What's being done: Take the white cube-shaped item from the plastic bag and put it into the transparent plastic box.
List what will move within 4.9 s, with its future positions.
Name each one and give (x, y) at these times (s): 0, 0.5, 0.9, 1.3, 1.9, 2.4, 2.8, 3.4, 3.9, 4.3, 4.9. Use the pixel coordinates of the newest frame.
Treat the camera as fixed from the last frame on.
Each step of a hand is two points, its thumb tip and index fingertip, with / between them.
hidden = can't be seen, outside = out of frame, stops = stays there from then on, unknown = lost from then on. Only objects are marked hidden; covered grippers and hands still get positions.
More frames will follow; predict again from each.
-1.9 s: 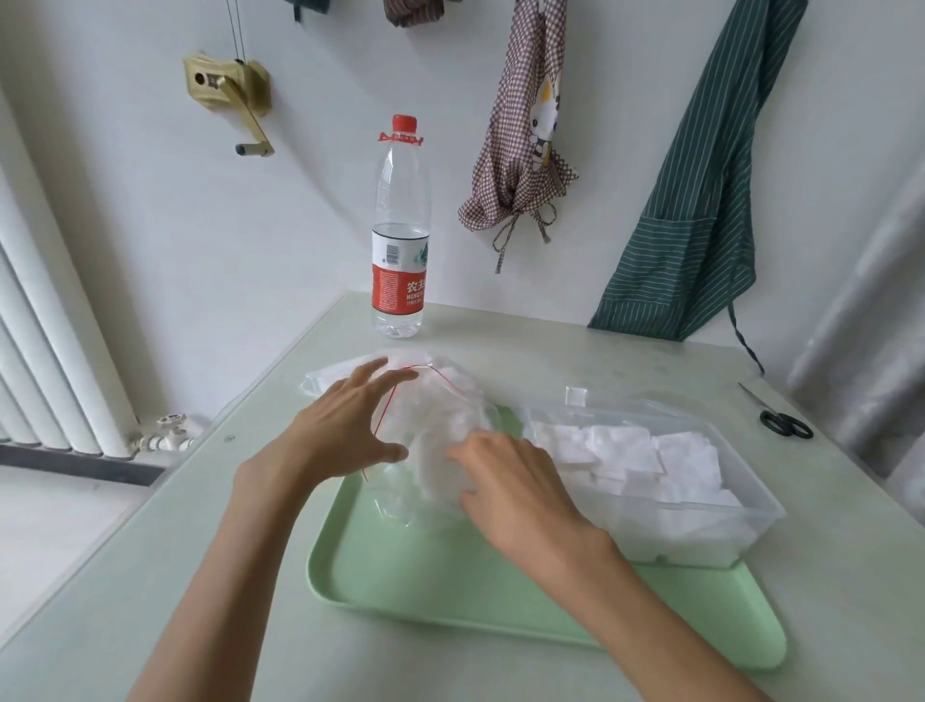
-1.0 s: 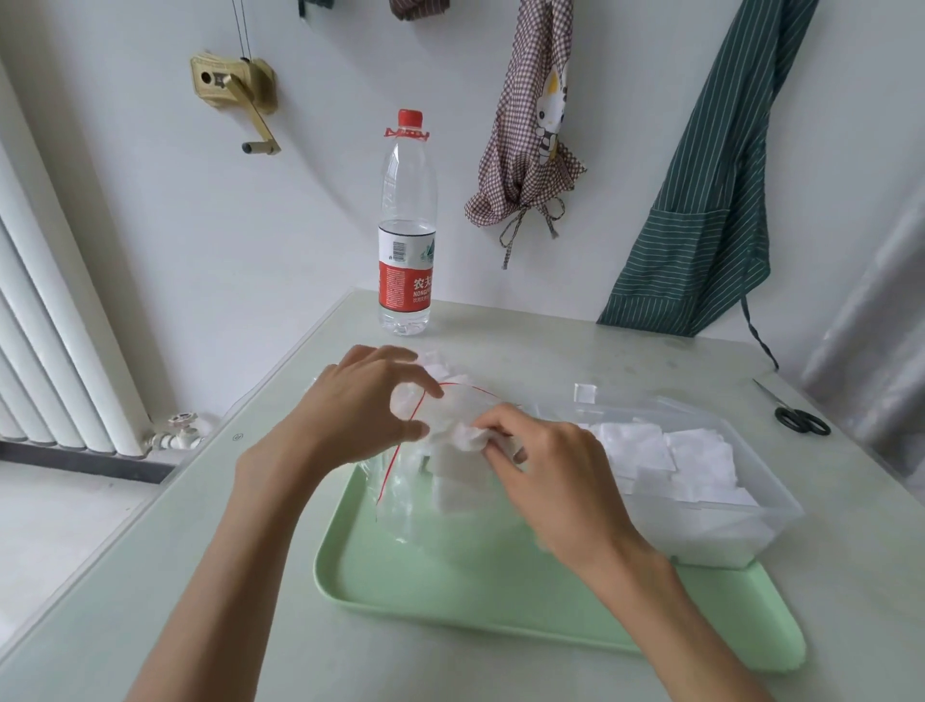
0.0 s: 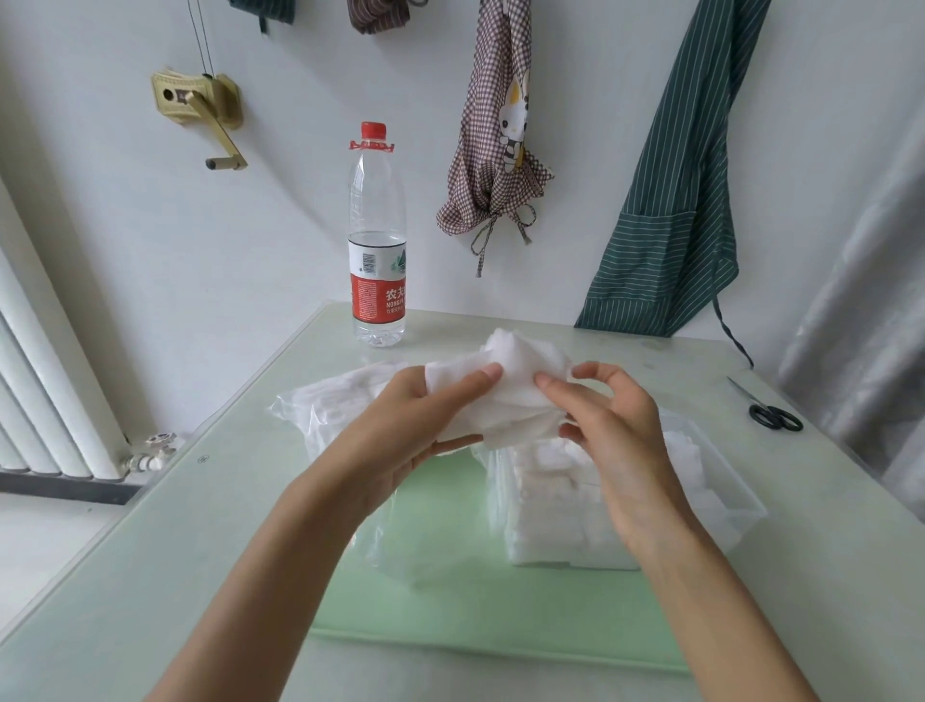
bunch of white cotton pads: (499, 388) (509, 391) (529, 384) (556, 387) (563, 400) (583, 413) (661, 384) (729, 398) (677, 412) (684, 400) (761, 383)
thin white cotton pad: hidden hidden hidden (677, 449) (666, 470) (680, 479) stops
thin white cotton pad: hidden hidden hidden hidden hidden hidden hidden (666, 419) (651, 417) (655, 404) (674, 447)
left hand: (498, 372)/(509, 380) (501, 381)/(526, 389) (529, 381)/(540, 372) (564, 379)/(568, 361) (567, 389)/(573, 374) (587, 410)/(594, 405) (657, 374)/(657, 377) (636, 419)/(639, 404) (635, 414)/(643, 408) (619, 392)/(647, 399) (648, 435)/(649, 434)
right hand: (536, 375)/(558, 368) (513, 385)/(518, 356) (565, 371)/(548, 362) (696, 444)/(684, 445) (674, 497)/(665, 479) (673, 404)/(676, 409) (686, 383)/(671, 410) (731, 399)/(713, 392) (687, 409)/(675, 401) (688, 400)/(669, 386) (766, 378)/(763, 366)

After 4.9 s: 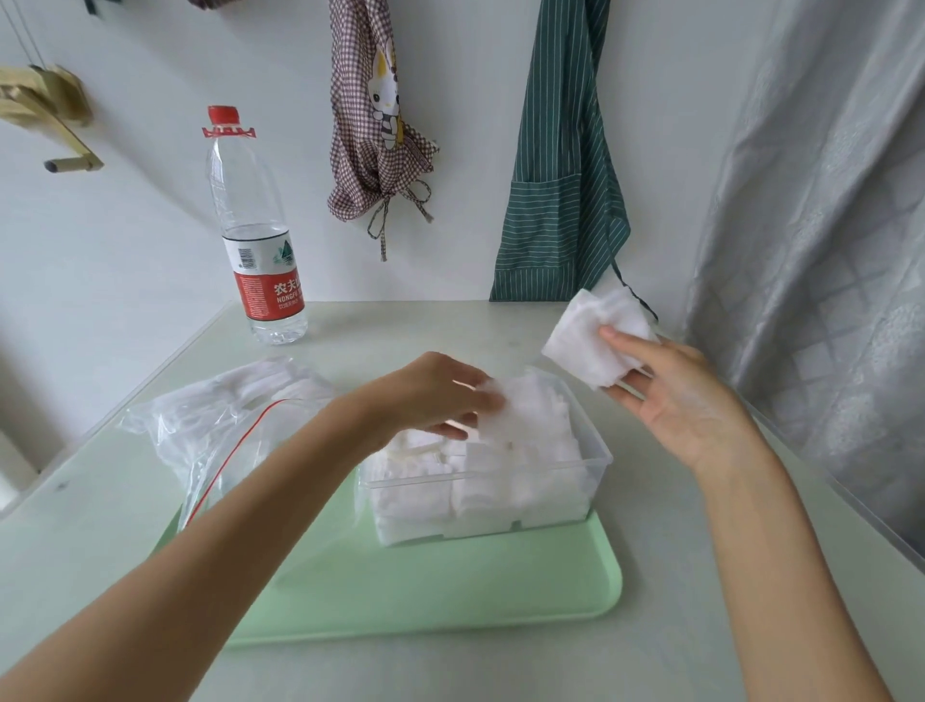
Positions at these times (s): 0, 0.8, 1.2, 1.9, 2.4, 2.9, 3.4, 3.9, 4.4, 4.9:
bunch of white cotton pads: (597, 336) (571, 357) (537, 342) (514, 363) (479, 354) (415, 446) (412, 458) (424, 463) (416, 471) (416, 471)
thin white cotton pad: (513, 410) (494, 437) (477, 445) (477, 445) (477, 445) hidden hidden hidden hidden hidden
left hand: (500, 401)/(505, 399) (480, 461)/(491, 449) (522, 345)/(534, 375) (488, 376)/(516, 372) (462, 343)/(477, 353) (413, 416)/(416, 414) (410, 434)/(417, 425) (411, 472)/(421, 449) (267, 467)/(243, 430) (206, 390)/(210, 399)
right hand: (600, 331)/(598, 319) (572, 352)/(565, 345) (545, 332)/(547, 324) (516, 347)/(521, 326) (492, 357)/(495, 328) (430, 436)/(425, 422) (440, 467)/(418, 471) (446, 462)/(429, 466) (383, 426)/(370, 400) (305, 443)/(282, 420)

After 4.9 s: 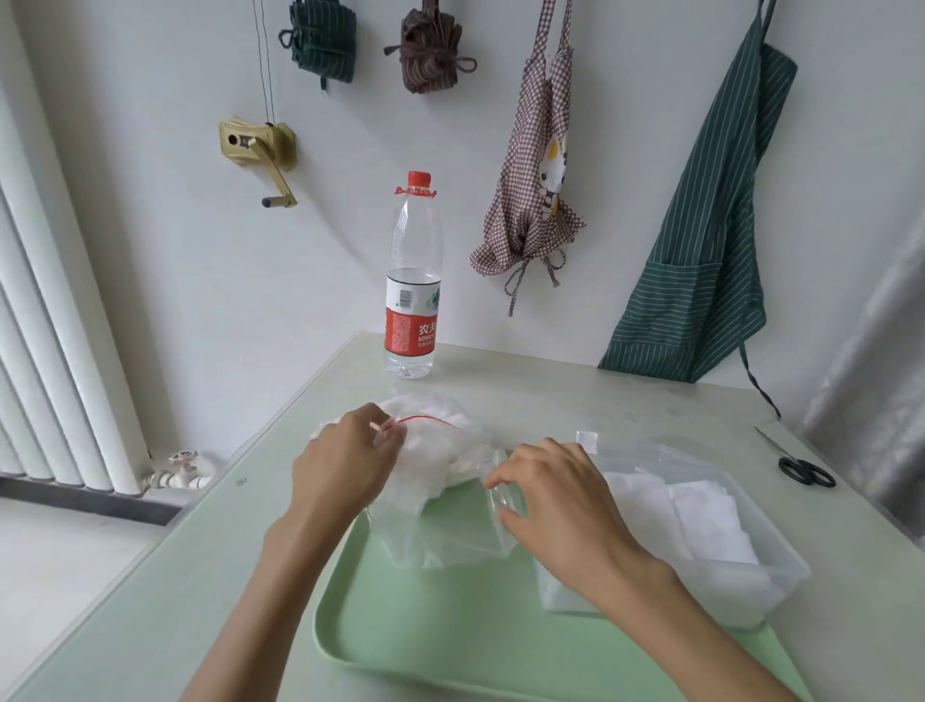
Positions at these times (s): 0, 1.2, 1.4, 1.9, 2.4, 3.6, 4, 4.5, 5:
clear zip bag with red seal: (422, 470) (416, 486) (414, 488) (416, 473) stops
thick stack of white cotton pads: hidden (428, 476) (428, 478) (506, 459) (625, 430) (727, 429) (714, 469) (713, 499) (719, 503)
left hand: (396, 420)/(393, 428) (404, 429)/(390, 416) (403, 431)/(386, 417) (433, 396)/(430, 377) (596, 429)/(580, 422) (702, 424)/(702, 423) (680, 458)/(657, 470) (671, 483)/(657, 483) (707, 497)/(693, 472)
right hand: (490, 489)/(467, 462) (499, 529)/(478, 520) (468, 487)/(456, 483) (528, 457)/(511, 449) (627, 432)/(629, 403) (721, 423)/(714, 403) (712, 459)/(718, 433) (719, 491)/(688, 459) (710, 503)/(694, 478)

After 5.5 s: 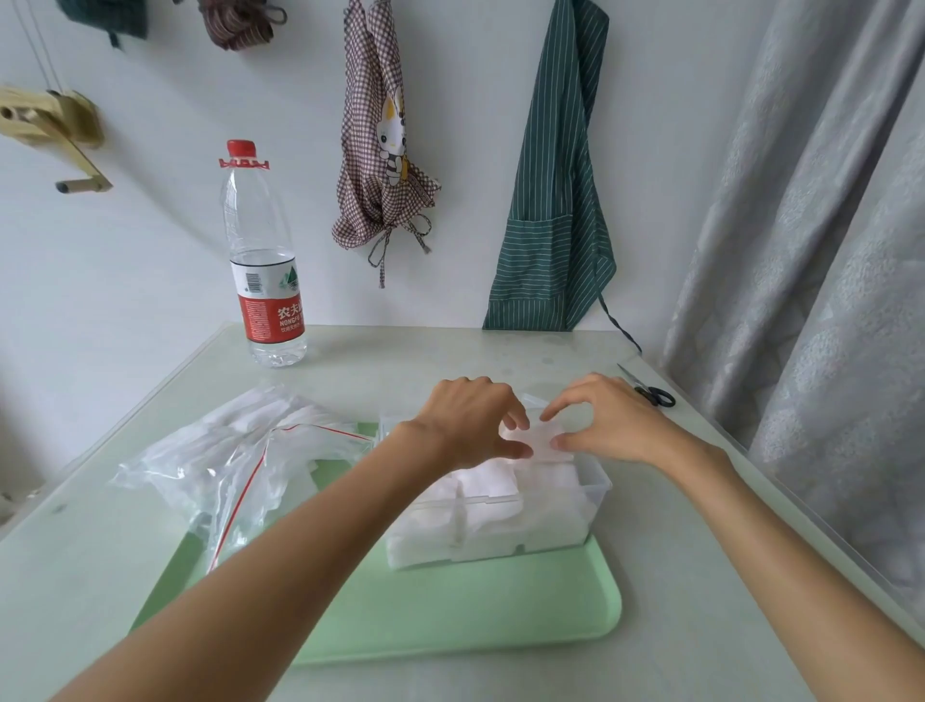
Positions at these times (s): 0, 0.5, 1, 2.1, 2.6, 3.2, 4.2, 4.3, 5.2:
clear zip bag with red seal: (243, 463) (261, 471) (274, 473) (255, 473) (271, 499) (272, 498) (252, 502) (245, 471) (245, 471)
small stack of white cotton pads: hidden hidden hidden hidden hidden (325, 501) (281, 492) (289, 481) (428, 406)
left hand: (536, 440)/(532, 418) (213, 375)/(200, 399) (281, 382)/(281, 370) (265, 375)/(225, 314) (197, 413)/(199, 401) (275, 476)/(297, 451) (265, 469)/(281, 476) (261, 419)/(285, 451) (416, 380)/(410, 379)
right hand: (547, 444)/(534, 421) (392, 395)/(380, 410) (321, 357)/(339, 372) (305, 391)/(326, 379) (271, 475)/(283, 443) (360, 476)/(351, 422) (305, 476)/(295, 478) (317, 463)/(301, 469) (449, 403)/(464, 386)

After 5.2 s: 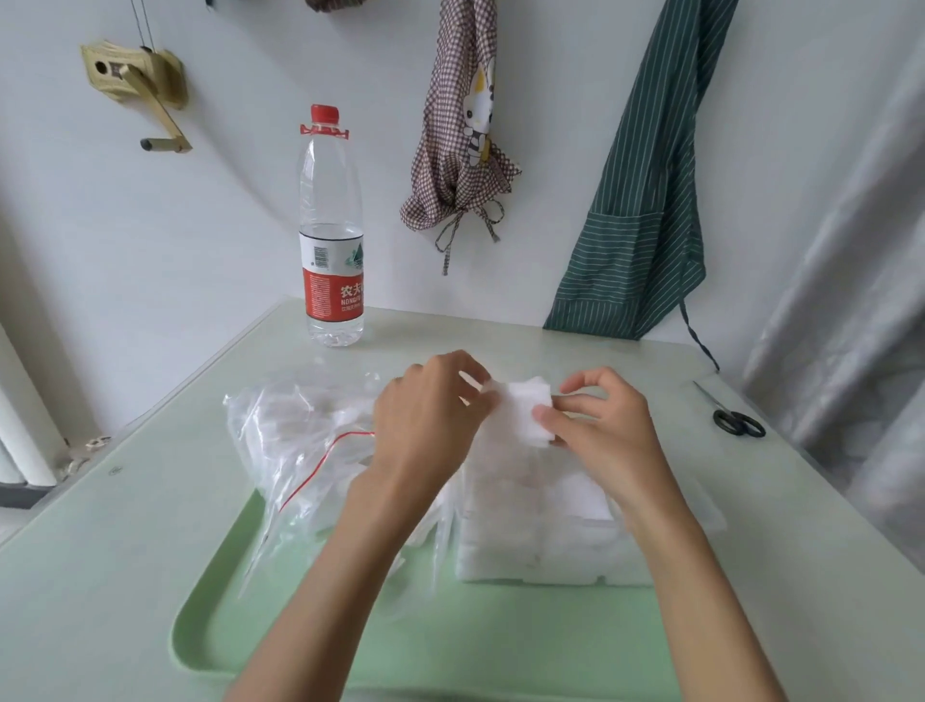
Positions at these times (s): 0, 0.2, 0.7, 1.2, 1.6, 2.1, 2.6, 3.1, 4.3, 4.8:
clear zip bag with red seal: (318, 452) (318, 452) (318, 452) (318, 452) (332, 495) (325, 485) (326, 483) (317, 474) (313, 454) (313, 454)
small stack of white cotton pads: (517, 412) (496, 443) (501, 458) (502, 468) (496, 454) stops
small stack of white cotton pads: hidden hidden hidden hidden (403, 498) (403, 498) (376, 520) (377, 490) (594, 400) (569, 456)
left hand: (499, 381)/(491, 379) (480, 401)/(479, 399) (493, 419)/(494, 410) (504, 443)/(500, 426) (380, 451)/(397, 432) (373, 446)/(374, 418) (345, 469)/(384, 422) (362, 459)/(373, 411) (585, 375)/(584, 375) (556, 419)/(554, 403)
right hand: (535, 411)/(555, 394) (510, 433)/(511, 432) (512, 440)/(494, 427) (518, 467)/(501, 436) (431, 439)/(418, 436) (387, 536)/(421, 520) (386, 553)/(380, 533) (393, 522)/(390, 508) (602, 385)/(605, 363) (588, 448)/(582, 433)

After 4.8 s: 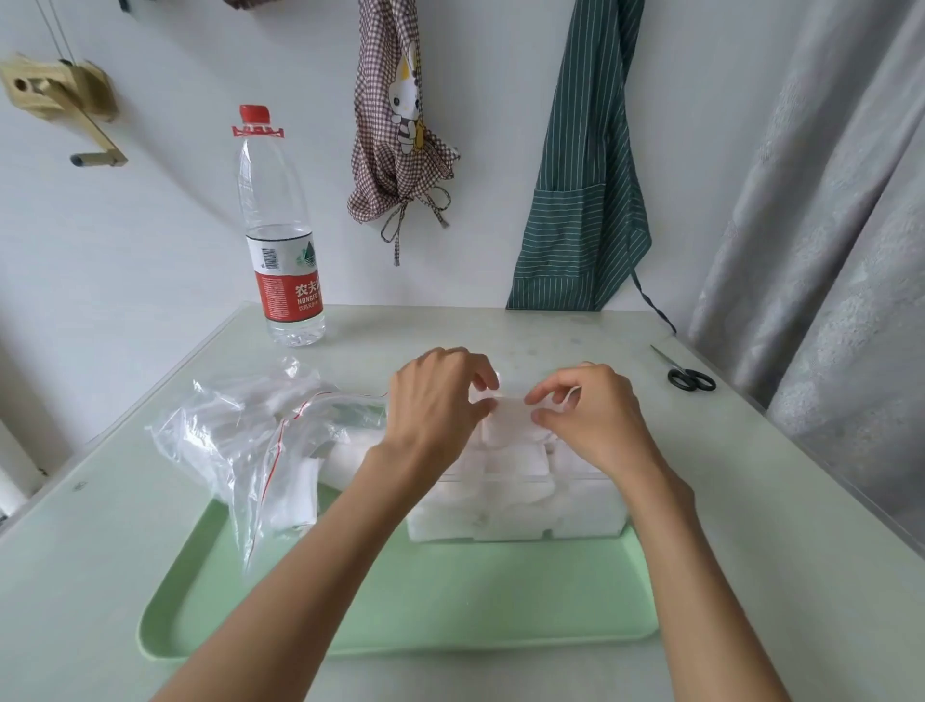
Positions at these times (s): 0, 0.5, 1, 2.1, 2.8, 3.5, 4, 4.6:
small stack of white cotton pads: (292, 492) (292, 492) (292, 492) (400, 409) (464, 368) (504, 406) (512, 428) (505, 422)
left hand: (500, 388)/(498, 374) (502, 417)/(513, 400) (257, 454)/(233, 438) (326, 325)/(362, 332) (435, 340)/(449, 364) (489, 384)/(485, 389) (511, 415)/(507, 390) (438, 391)/(467, 371)
right hand: (533, 412)/(525, 399) (531, 437)/(512, 417) (321, 438)/(313, 446) (388, 416)/(387, 414) (473, 350)/(487, 365) (522, 400)/(528, 393) (522, 433)/(511, 409) (526, 419)/(512, 404)

